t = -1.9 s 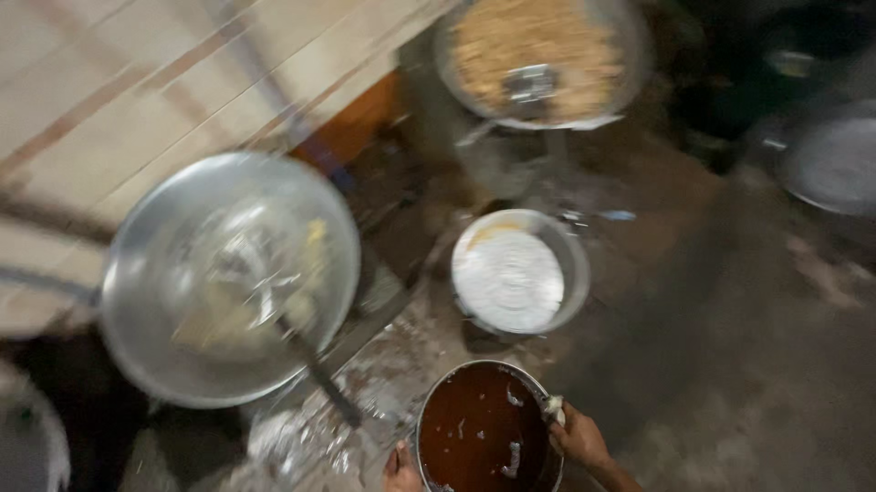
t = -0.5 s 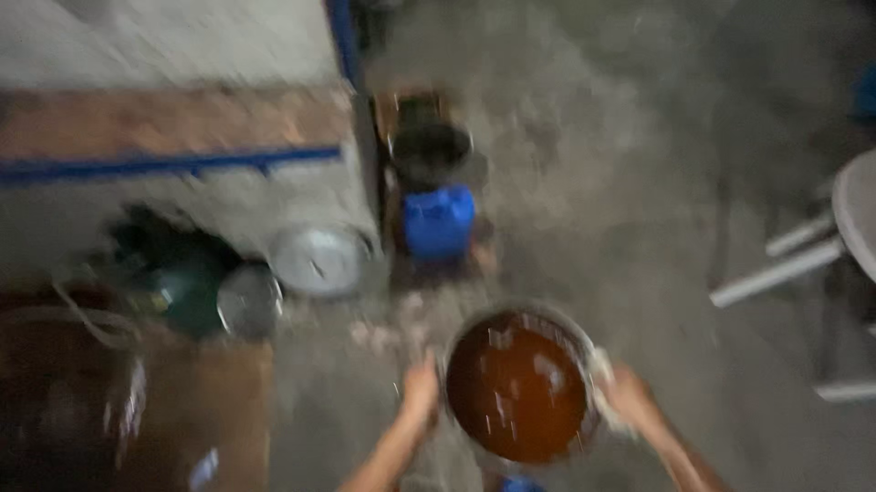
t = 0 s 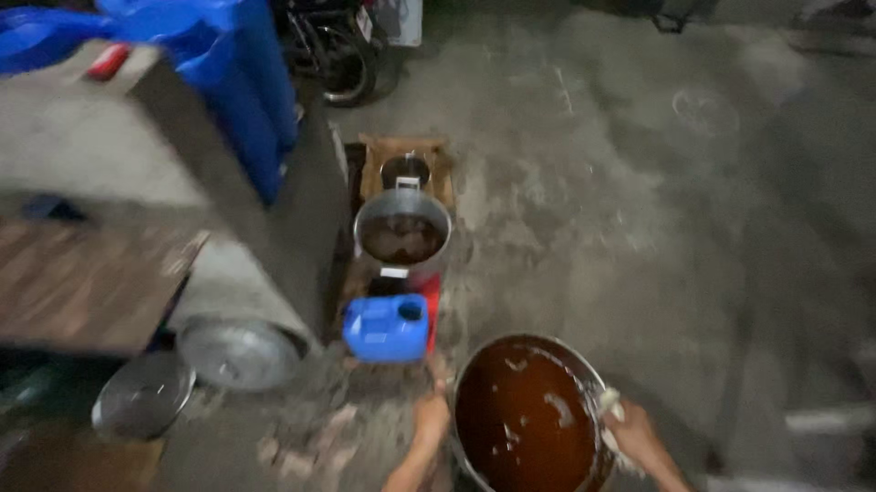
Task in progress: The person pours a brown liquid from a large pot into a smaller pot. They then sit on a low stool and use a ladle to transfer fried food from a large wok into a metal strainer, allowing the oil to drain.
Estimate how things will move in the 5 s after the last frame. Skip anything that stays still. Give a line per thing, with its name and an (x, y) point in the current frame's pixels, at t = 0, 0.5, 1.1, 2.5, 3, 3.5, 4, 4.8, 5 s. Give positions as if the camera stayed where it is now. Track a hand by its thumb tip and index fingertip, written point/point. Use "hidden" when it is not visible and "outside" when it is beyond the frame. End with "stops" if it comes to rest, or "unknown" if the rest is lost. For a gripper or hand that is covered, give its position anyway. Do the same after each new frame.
steel stockpot with wire handles: (528, 417) (558, 336) (564, 280) (530, 261) (517, 267) (508, 255) (500, 246) (486, 236) (485, 237)
whitish cloth rag: (610, 410) (625, 322) (617, 257) (524, 211) (496, 221) (479, 211) (469, 204) (449, 200) (445, 203)
left hand: (439, 385)/(449, 402) (472, 319)/(484, 331) (493, 282)/(506, 290) (516, 322)/(526, 317) (509, 331)/(513, 325) (507, 317)/(516, 306) (497, 309)/(507, 298) (483, 300)/(485, 287) (486, 299)/(486, 286)
right hand: (602, 413)/(604, 408) (616, 319)/(626, 311) (609, 255)/(621, 247) (523, 217)/(518, 208) (500, 222)/(495, 216) (482, 215)/(475, 210) (474, 207)/(471, 202) (451, 202)/(448, 200) (447, 206)/(442, 205)

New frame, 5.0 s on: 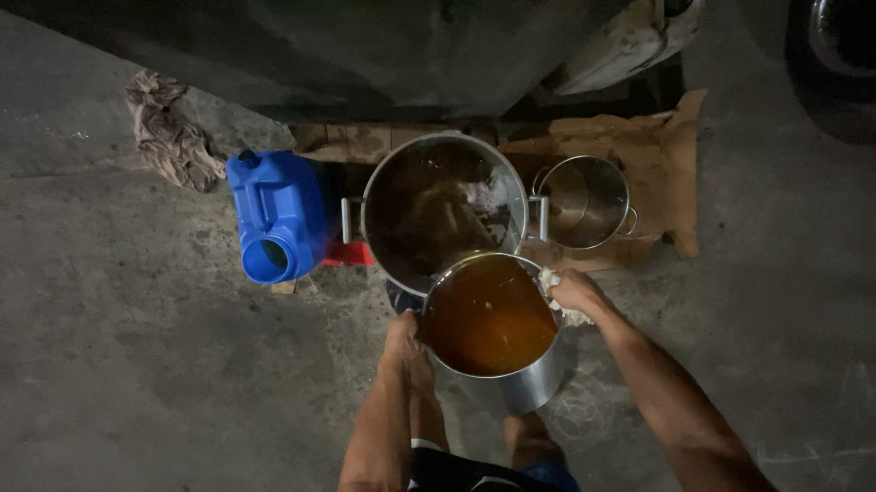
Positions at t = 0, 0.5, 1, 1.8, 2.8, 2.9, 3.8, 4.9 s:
steel stockpot with wire handles: (493, 327) (490, 319) (496, 314) (491, 316) (481, 314) (481, 314) (470, 310) (453, 359)
whitish cloth rag: (554, 288) (541, 271) (543, 264) (545, 274) (532, 269) (532, 269) (529, 276) (525, 321)
left hand: (413, 301)/(427, 307) (403, 307)/(414, 316) (411, 304)/(423, 311) (404, 295)/(417, 306) (391, 291)/(406, 304) (390, 290)/(404, 302) (383, 271)/(397, 287) (339, 360)/(358, 371)
right hand: (551, 291)/(552, 284) (538, 273)/(541, 260) (539, 267)/(544, 257) (540, 274)/(543, 266) (529, 268)/(534, 264) (530, 268)/(534, 261) (524, 276)/(524, 270) (524, 331)/(529, 317)

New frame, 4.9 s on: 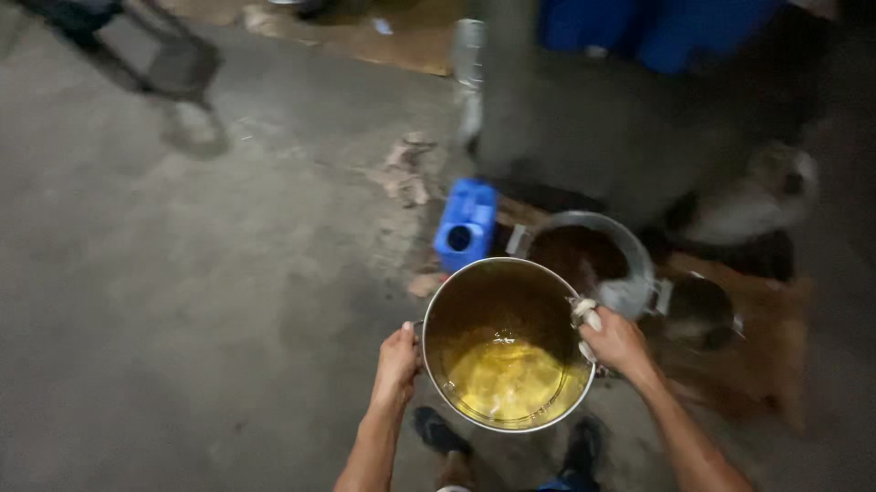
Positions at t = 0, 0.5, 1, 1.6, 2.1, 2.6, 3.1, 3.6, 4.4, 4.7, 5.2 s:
steel stockpot with wire handles: (508, 344) (359, 296) (268, 236) (188, 102) (194, 15) outside (285, 1) (302, 22) outside stops
whitish cloth rag: (586, 320) (422, 241) (321, 176) (263, 73) (267, 7) outside (332, 10) (349, 24) outside outside outside
left hand: (407, 323)/(422, 337) (246, 321)/(266, 327) (156, 281)/(180, 287) (62, 93)/(92, 113) outside/(112, 12) outside outside (265, 12)/(267, 15) outside outside outside
right hand: (583, 325)/(593, 319) (422, 251)/(426, 238) (320, 181)/(326, 171) (261, 79)/(272, 76) (260, 10)/(273, 14) outside (323, 12)/(332, 15) (345, 19)/(352, 27) outside outside outside

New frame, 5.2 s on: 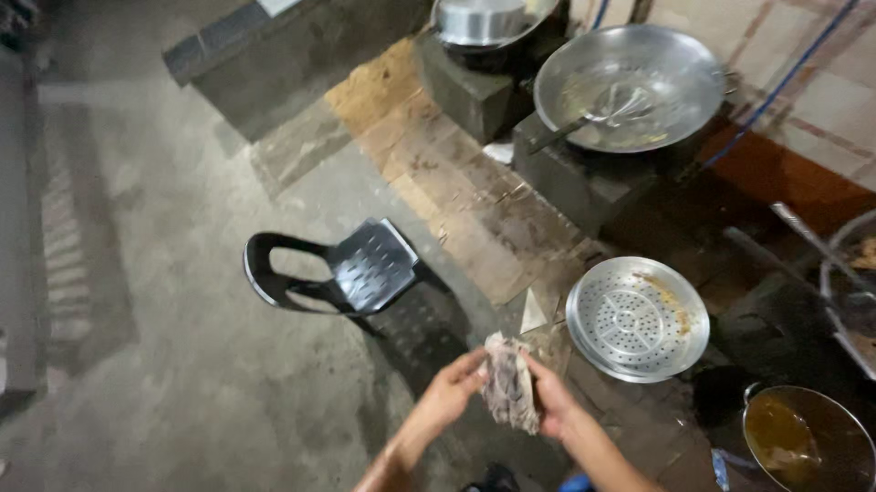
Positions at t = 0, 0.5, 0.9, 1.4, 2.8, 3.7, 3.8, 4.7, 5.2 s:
whitish cloth rag: (508, 384) (388, 320) (324, 295) (257, 251) (392, 378) outside outside (526, 479) (539, 337)
black plastic chair: (349, 273) (349, 273) (349, 273) (349, 273) (465, 438) outside outside outside outside
left hand: (481, 370)/(484, 352) (398, 326)/(380, 306) (323, 295)/(326, 287) (271, 254)/(264, 247) (400, 381)/(403, 384) outside outside (545, 467)/(538, 458) (557, 315)/(565, 334)
right hand: (523, 353)/(494, 362) (395, 305)/(371, 315) (329, 277)/(309, 291) (340, 321)/(342, 342) outside outside outside outside (582, 350)/(573, 345)

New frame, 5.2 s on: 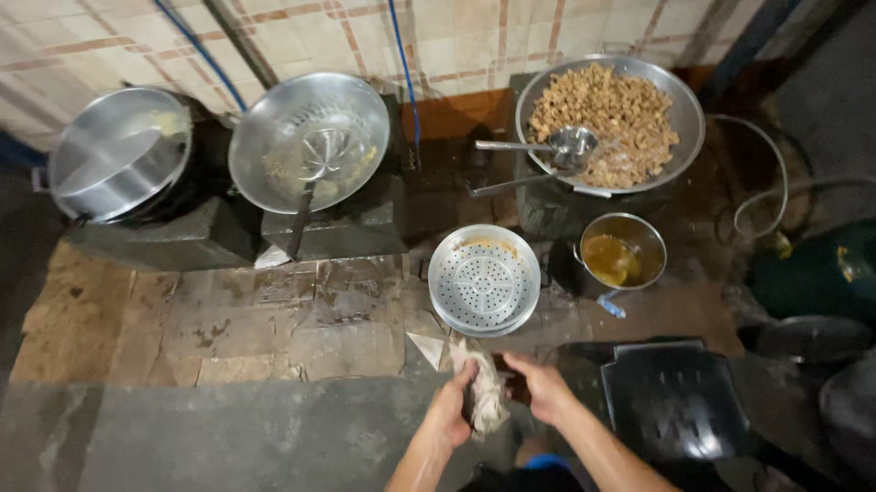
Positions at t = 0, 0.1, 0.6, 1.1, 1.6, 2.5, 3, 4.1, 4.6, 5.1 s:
whitish cloth rag: (482, 390) (471, 367) (411, 264) (409, 218) (529, 208) (510, 219) (501, 207) (326, 240) (306, 264) (314, 272)
long metal spatula: (527, 180) (527, 180) (527, 180) (568, 155) (610, 163) (634, 170) (637, 160) (472, 146) (382, 147) (368, 166)
left hand: (473, 361)/(492, 365) (463, 344)/(481, 347) (403, 247)/(417, 249) (411, 204)/(421, 211) (529, 193)/(532, 198) (509, 201)/(515, 206) (500, 189)/(506, 193) (323, 237)/(328, 238) (303, 250)/(314, 260) (320, 260)/(326, 268)
right hand: (509, 357)/(499, 358) (507, 337)/(495, 340) (531, 200)/(509, 213) (571, 221)/(565, 222) (592, 280)/(605, 287) (627, 277)/(637, 275) (624, 272)/(638, 278) (545, 285)/(541, 281) (434, 242)/(435, 241) (413, 253)/(415, 259)

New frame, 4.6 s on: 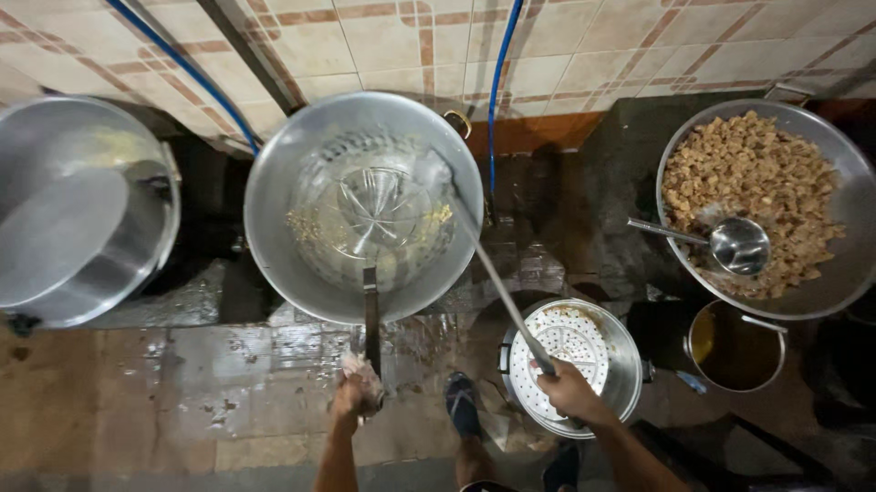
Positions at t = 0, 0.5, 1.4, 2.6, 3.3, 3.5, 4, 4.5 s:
whitish cloth rag: (361, 381) (372, 390) hidden (671, 416) (707, 385) (647, 306) (590, 267) (588, 257)
long metal spatula: (490, 267) (460, 281) (447, 304) stops
steel ladle: (709, 241) (709, 241) (754, 254) (865, 238) (865, 267) (873, 274) outside (865, 266)
wire skimmer with dark handle: (370, 271) (370, 271) (524, 311) (721, 288) (785, 306) stops
large wok of fried food: (769, 208) (769, 208) (769, 208) (769, 208) (769, 208) (769, 208) (728, 197) (737, 199)
left hand: (356, 364)/(370, 372) (378, 372)/(384, 382) (573, 406)/(570, 409) (685, 411)/(674, 402) (700, 371)/(707, 374) (645, 297)/(645, 292) (588, 252)/(590, 260) (594, 240)/(588, 243)
right hand: (538, 377)/(532, 366) (505, 381)/(502, 382) (689, 287)/(691, 303) (825, 302)/(826, 303) (811, 304)/(808, 309) (816, 308)/(812, 314) (821, 314)/(816, 320) (811, 316)/(806, 323)

